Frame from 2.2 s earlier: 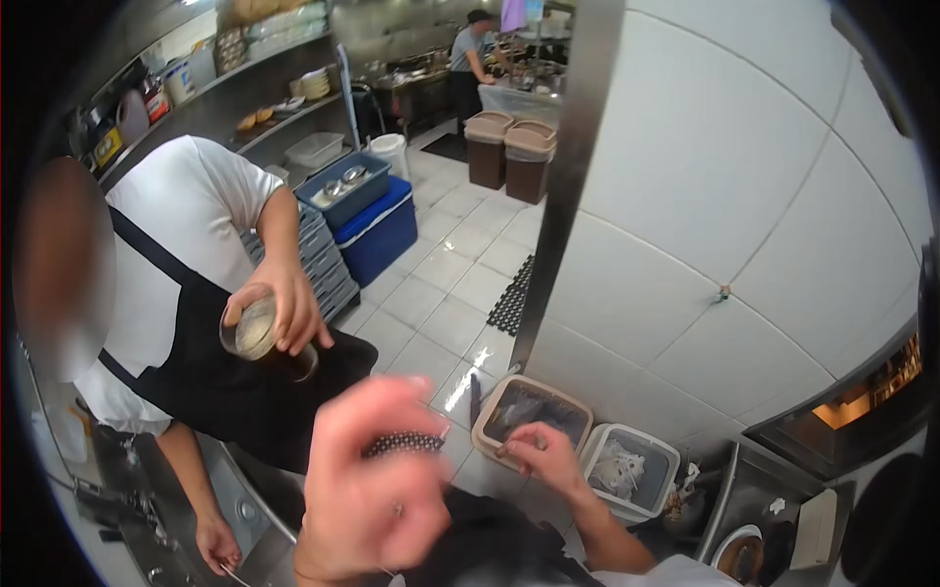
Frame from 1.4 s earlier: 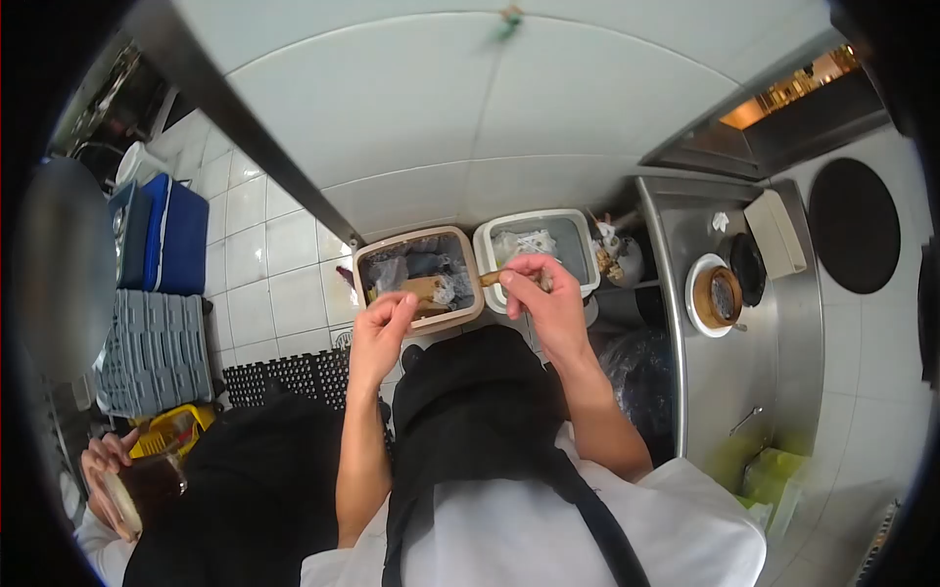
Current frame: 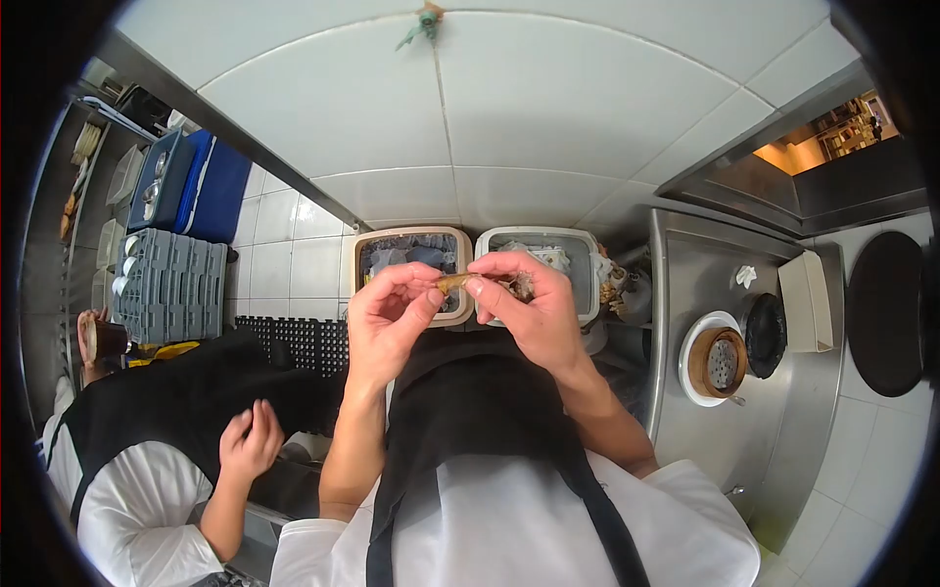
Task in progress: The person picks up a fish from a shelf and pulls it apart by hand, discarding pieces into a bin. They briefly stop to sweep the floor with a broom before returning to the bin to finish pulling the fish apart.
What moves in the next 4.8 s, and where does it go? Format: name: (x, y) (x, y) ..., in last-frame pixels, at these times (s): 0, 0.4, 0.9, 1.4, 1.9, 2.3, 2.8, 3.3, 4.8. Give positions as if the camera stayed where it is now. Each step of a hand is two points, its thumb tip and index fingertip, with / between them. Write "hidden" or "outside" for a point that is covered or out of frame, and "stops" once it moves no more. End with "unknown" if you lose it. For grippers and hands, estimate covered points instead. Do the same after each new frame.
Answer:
small brown cooked fish: (482, 283) (461, 286) (431, 293) (388, 305) (387, 317) (367, 317) (331, 323) (334, 324) (386, 279)
left hand: (438, 292)/(434, 269) (419, 295)/(420, 268) (407, 300)/(405, 274) (370, 316)/(369, 293) (370, 319)/(367, 294) (348, 317)/(344, 287) (308, 339)/(311, 322) (322, 337)/(312, 322) (273, 309)/(253, 292)
right hand: (478, 282)/(473, 267) (459, 284)/(455, 272) (436, 294)/(434, 289) (382, 321)/(372, 297) (371, 332)/(361, 311) (342, 323)/(337, 311) (319, 323)/(317, 314) (326, 324)/(323, 313) (347, 285)/(346, 261)

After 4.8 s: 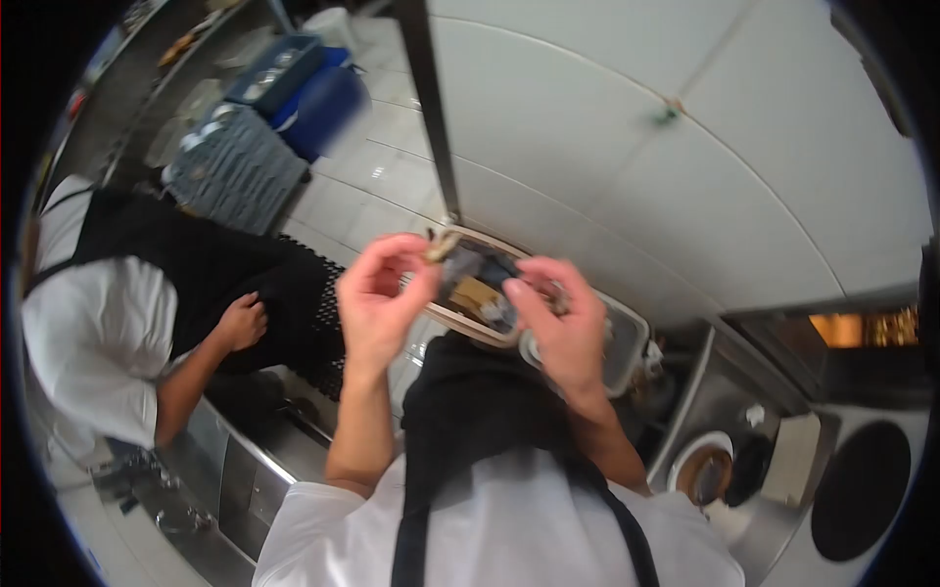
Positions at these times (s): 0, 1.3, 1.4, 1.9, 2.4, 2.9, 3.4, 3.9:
small brown cooked fish: (552, 298) (546, 320) (547, 320) outside hidden hidden hidden hidden
left hand: (434, 266)/(424, 240) (449, 285)/(445, 259) (441, 281)/(436, 256) (435, 280)/(433, 261) (428, 288)/(426, 270) (440, 281)/(440, 265) (438, 285)/(438, 269) (430, 275)/(431, 261)
right hand: (516, 285)/(522, 264) (506, 300)/(503, 287) (506, 299)/(505, 288) outside unknown

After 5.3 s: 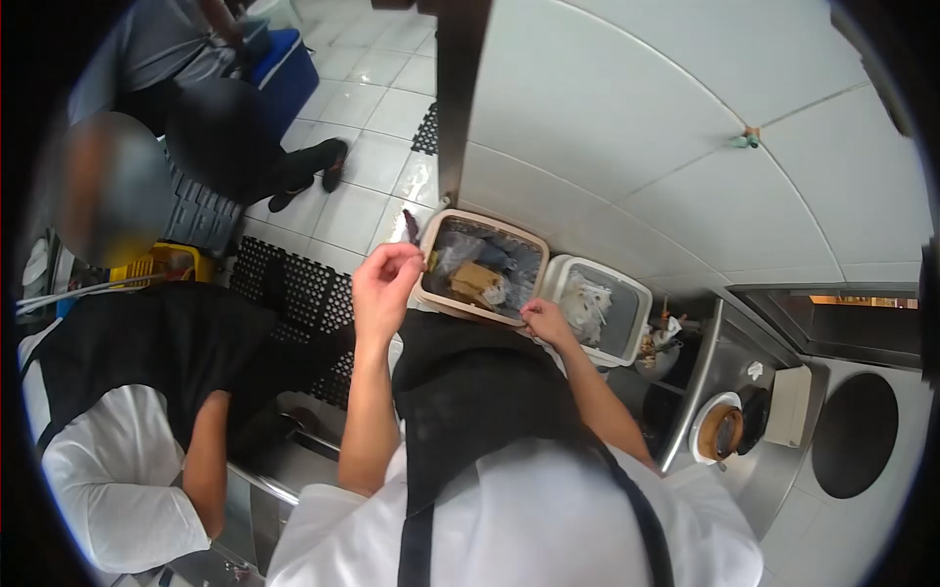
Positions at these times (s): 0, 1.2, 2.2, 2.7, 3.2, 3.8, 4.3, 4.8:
small brown cooked fish: (529, 327) hidden hidden (576, 352) (566, 356) (619, 384) (639, 396) (628, 407)
left hand: (418, 251)/(419, 245) (322, 574)/(229, 514) (514, 400)/(504, 367) (542, 374)/(535, 331) (565, 369)/(556, 358) (600, 395)/(589, 374) (624, 410)/(615, 378) (622, 414)/(623, 390)
right hand: (524, 312)/(523, 312) (548, 327)/(553, 329) (565, 359)/(567, 363) (556, 364)/(558, 339) (550, 380)/(565, 319) (639, 403)/(643, 354) (651, 398)/(656, 377) (643, 410)/(649, 394)

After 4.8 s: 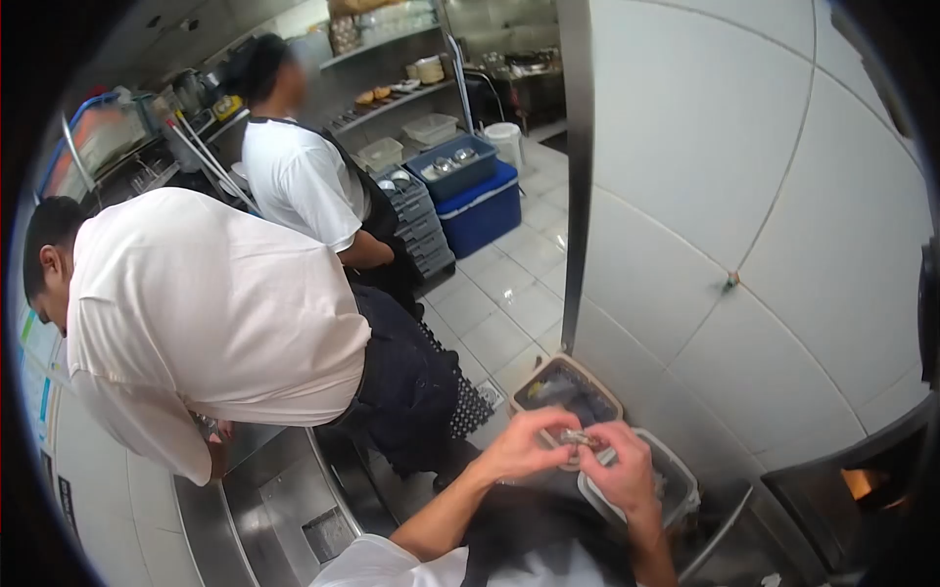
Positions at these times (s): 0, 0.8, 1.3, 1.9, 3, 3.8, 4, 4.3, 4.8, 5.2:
small brown cooked fish: (576, 437) (571, 444) (567, 442) (556, 438) (577, 375) (515, 321) (501, 311) (494, 270) (536, 272) (535, 289)
left hand: (571, 447)/(578, 427) (566, 449)/(572, 433) (563, 452)/(570, 437) (560, 442)/(563, 433) (578, 387)/(581, 369) (514, 337)/(511, 320) (502, 320)/(498, 304) (503, 271)/(498, 265) (545, 273)/(533, 264) (547, 291)/(540, 283)
right hand: (586, 445)/(592, 429) (575, 451)/(581, 434) (572, 447)/(576, 430) (569, 444)/(571, 431) (596, 372)/(588, 367) (552, 279)/(544, 283) (540, 260)/(535, 263) (552, 250)/(551, 253) (564, 257)/(563, 266) (572, 251)/(573, 260)

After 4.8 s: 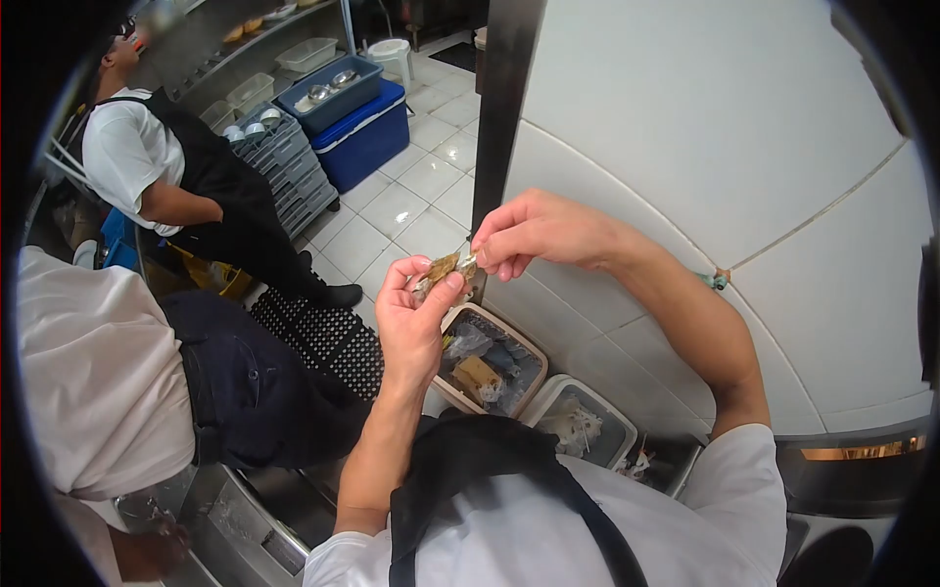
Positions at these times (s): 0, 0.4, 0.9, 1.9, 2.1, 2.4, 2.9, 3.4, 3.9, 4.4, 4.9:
small brown cooked fish: (438, 271) (438, 283) (483, 347) (476, 356) (471, 357) (483, 357) (501, 358) (485, 360) (492, 368) (488, 369) (472, 378)
left hand: (453, 273)/(432, 257) (456, 286)/(443, 271) (485, 345)/(480, 340) (483, 362)/(489, 349) (479, 362)/(484, 350) (485, 352)/(489, 344) (503, 359)/(506, 348) (489, 366)/(490, 355) (496, 372)/(497, 360) (489, 371)/(493, 360) (467, 374)/(470, 372)
right hand: (484, 251)/(481, 261) (495, 237)/(496, 247) (526, 247)/(525, 244) (522, 227)/(504, 242) (536, 222)/(512, 249) (889, 432)/(839, 433) unknown

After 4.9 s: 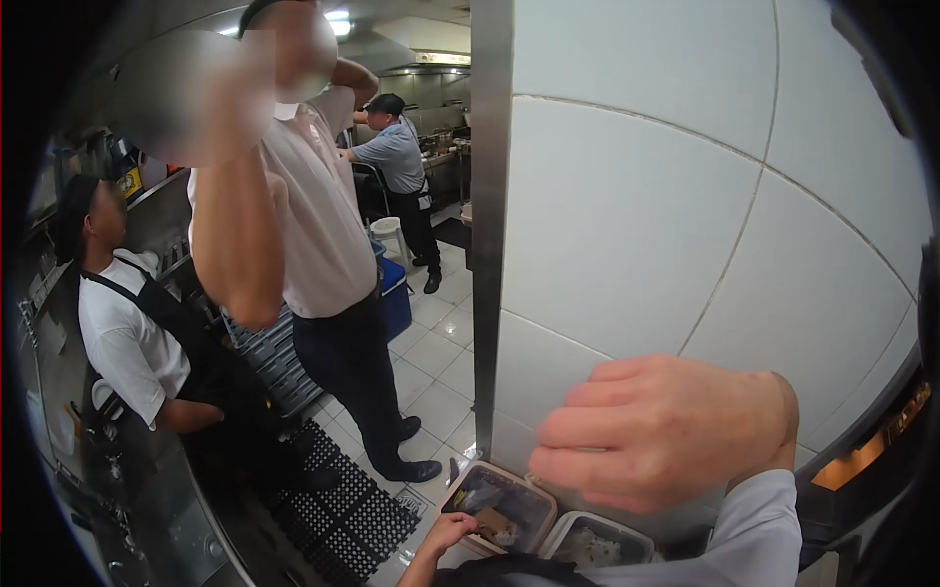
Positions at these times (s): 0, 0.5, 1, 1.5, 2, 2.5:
small brown cooked fish: (477, 525) (463, 533) (450, 540) (394, 533) (386, 491) (389, 500)
left hand: (473, 522)/(476, 521) (426, 525)/(429, 522) (445, 538)/(448, 538) (388, 527)/(391, 523) (378, 491)/(379, 482) (389, 508)/(387, 493)
right hand: (587, 478)/(562, 467) (540, 498)/(510, 489) (542, 484)/(500, 478) (486, 493)/(482, 485) (456, 477)/(455, 467) (392, 514)/(392, 497)

